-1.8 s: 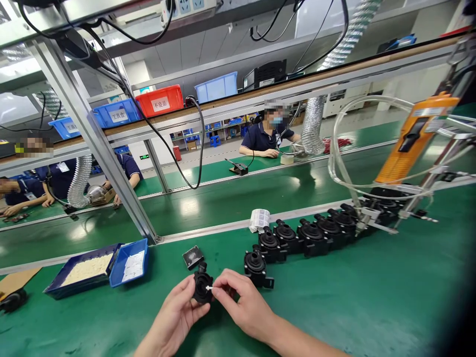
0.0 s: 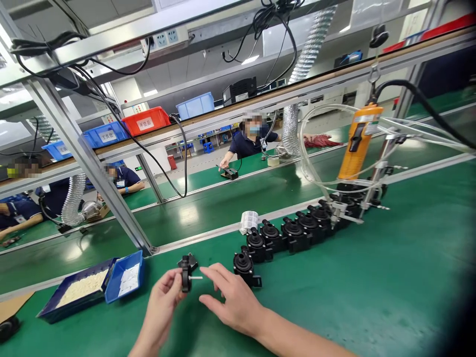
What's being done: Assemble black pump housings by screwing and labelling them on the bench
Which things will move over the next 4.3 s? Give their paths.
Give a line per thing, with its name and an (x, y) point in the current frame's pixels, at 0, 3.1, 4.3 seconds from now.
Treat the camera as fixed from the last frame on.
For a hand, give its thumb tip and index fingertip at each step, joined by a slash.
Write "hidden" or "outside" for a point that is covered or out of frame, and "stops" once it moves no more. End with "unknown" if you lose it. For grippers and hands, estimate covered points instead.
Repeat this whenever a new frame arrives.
black pump housing cover: (185, 275) (10, 333) (10, 333)
left hand: (182, 271)/(184, 269) (97, 273)/(92, 274) (197, 292)/(185, 272)
right hand: (204, 298)/(199, 274) (127, 280)/(130, 272) (205, 284)/(206, 286)

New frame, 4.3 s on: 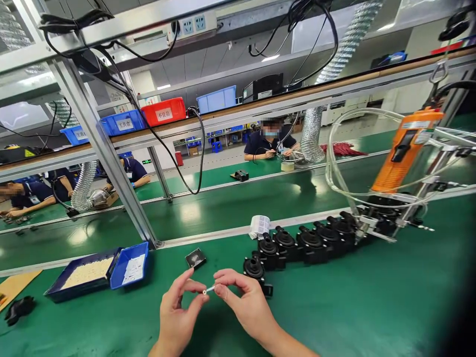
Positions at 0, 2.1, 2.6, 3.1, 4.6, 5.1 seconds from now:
black pump housing cover: hidden hidden outside (92, 354) (203, 285) (206, 290)
thin white shaft: (210, 289) hidden hidden (200, 300) (214, 281) (212, 288)
tiny cream washer: (205, 292) hidden hidden (198, 297) (212, 279) (210, 287)
left hand: (204, 294)/(193, 271) outside outside outside (201, 298)/(207, 272) (203, 298)/(206, 276)

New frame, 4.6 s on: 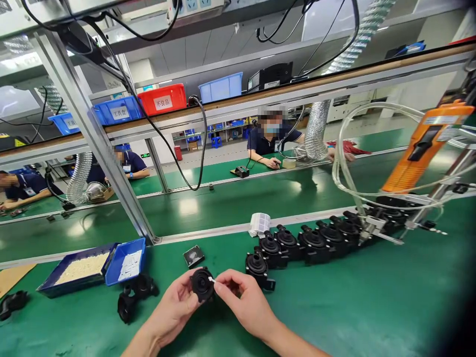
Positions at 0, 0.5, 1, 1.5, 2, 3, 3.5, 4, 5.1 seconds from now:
black pump housing cover: (202, 284) (204, 288) (206, 294) (205, 286) (193, 250) (7, 319) (28, 291) stops
thin white shaft: (213, 281) (211, 288) (213, 296) (210, 287) hidden hidden hidden hidden hidden
tiny cream washer: (210, 279) (209, 287) (210, 295) hidden hidden hidden hidden hidden hidden
left hand: (199, 299)/(205, 271) (201, 299)/(205, 275) (209, 310)/(205, 286) (205, 293)/(204, 269) (196, 244)/(196, 240) (13, 276)/(6, 279) (96, 252)/(92, 253) unknown
right hand: (214, 283)/(214, 291) (214, 290)/(213, 298) (216, 298)/(223, 312) (213, 289)/(211, 300) (215, 283)/(213, 263) unknown

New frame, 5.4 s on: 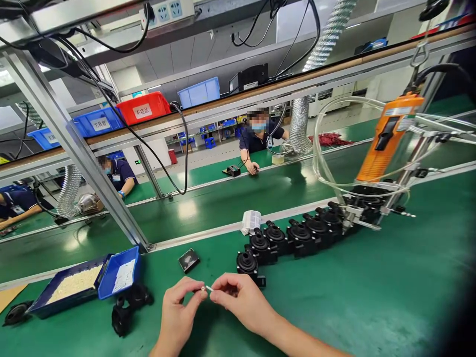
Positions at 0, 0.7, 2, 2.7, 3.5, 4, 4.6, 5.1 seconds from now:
black pump housing cover: (139, 296) (139, 296) (139, 296) (139, 296) (139, 296) (163, 293) (197, 293) (198, 297)
thin white shaft: (209, 289) (207, 289) (207, 303) (206, 297) (205, 300) (210, 285) (210, 285) (207, 298)
tiny cream washer: (204, 288) (201, 288) hidden (200, 297) (202, 300) (209, 283) (208, 283) (205, 297)
left hand: (206, 291)/(207, 289) (198, 293)/(191, 266) (198, 303)/(205, 272) (198, 294)/(193, 263) (185, 293)/(189, 268) (156, 293)/(168, 283) (204, 303)/(200, 279) (203, 326)/(201, 282)
right hand: (209, 294)/(210, 297) (214, 288)/(209, 278) (216, 304)/(207, 305) (213, 298)/(210, 291) (208, 300)/(207, 300) (210, 287)/(211, 294) (209, 286)/(208, 292) (212, 299)/(210, 307)

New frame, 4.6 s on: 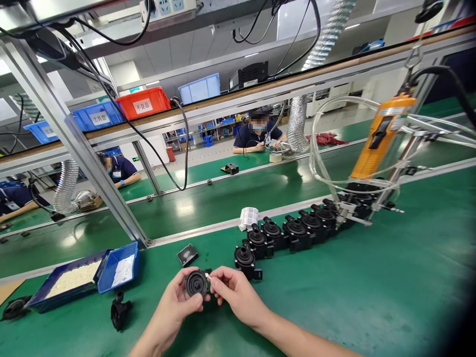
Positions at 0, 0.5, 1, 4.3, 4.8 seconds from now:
black pump housing cover: (197, 285) (198, 289) (196, 302) (12, 289) (12, 289)
thin white shaft: (209, 278) (206, 290) (205, 304) hidden hidden
tiny cream washer: (207, 276) (204, 289) (203, 303) hidden hidden
left hand: (204, 295)/(200, 272) (203, 316)/(201, 275) (209, 343)/(201, 297) unknown
right hand: (208, 278)/(207, 285) (211, 290)/(209, 299) (211, 308)/(217, 323) (130, 264)/(126, 268) (115, 264)/(118, 265)

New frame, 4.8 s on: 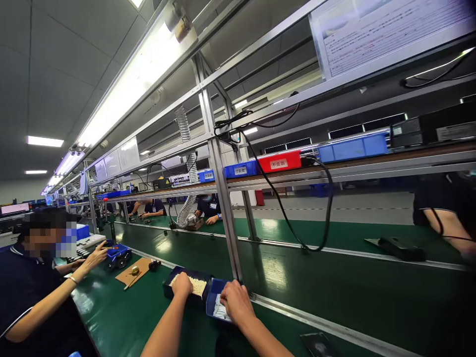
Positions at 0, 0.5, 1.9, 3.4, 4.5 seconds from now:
black pump housing cover: (223, 347) (223, 347) (223, 347) outside outside
left hand: (193, 283)/(188, 279) (241, 292)/(238, 292) outside outside outside
right hand: (219, 295)/(220, 298) outside outside outside outside

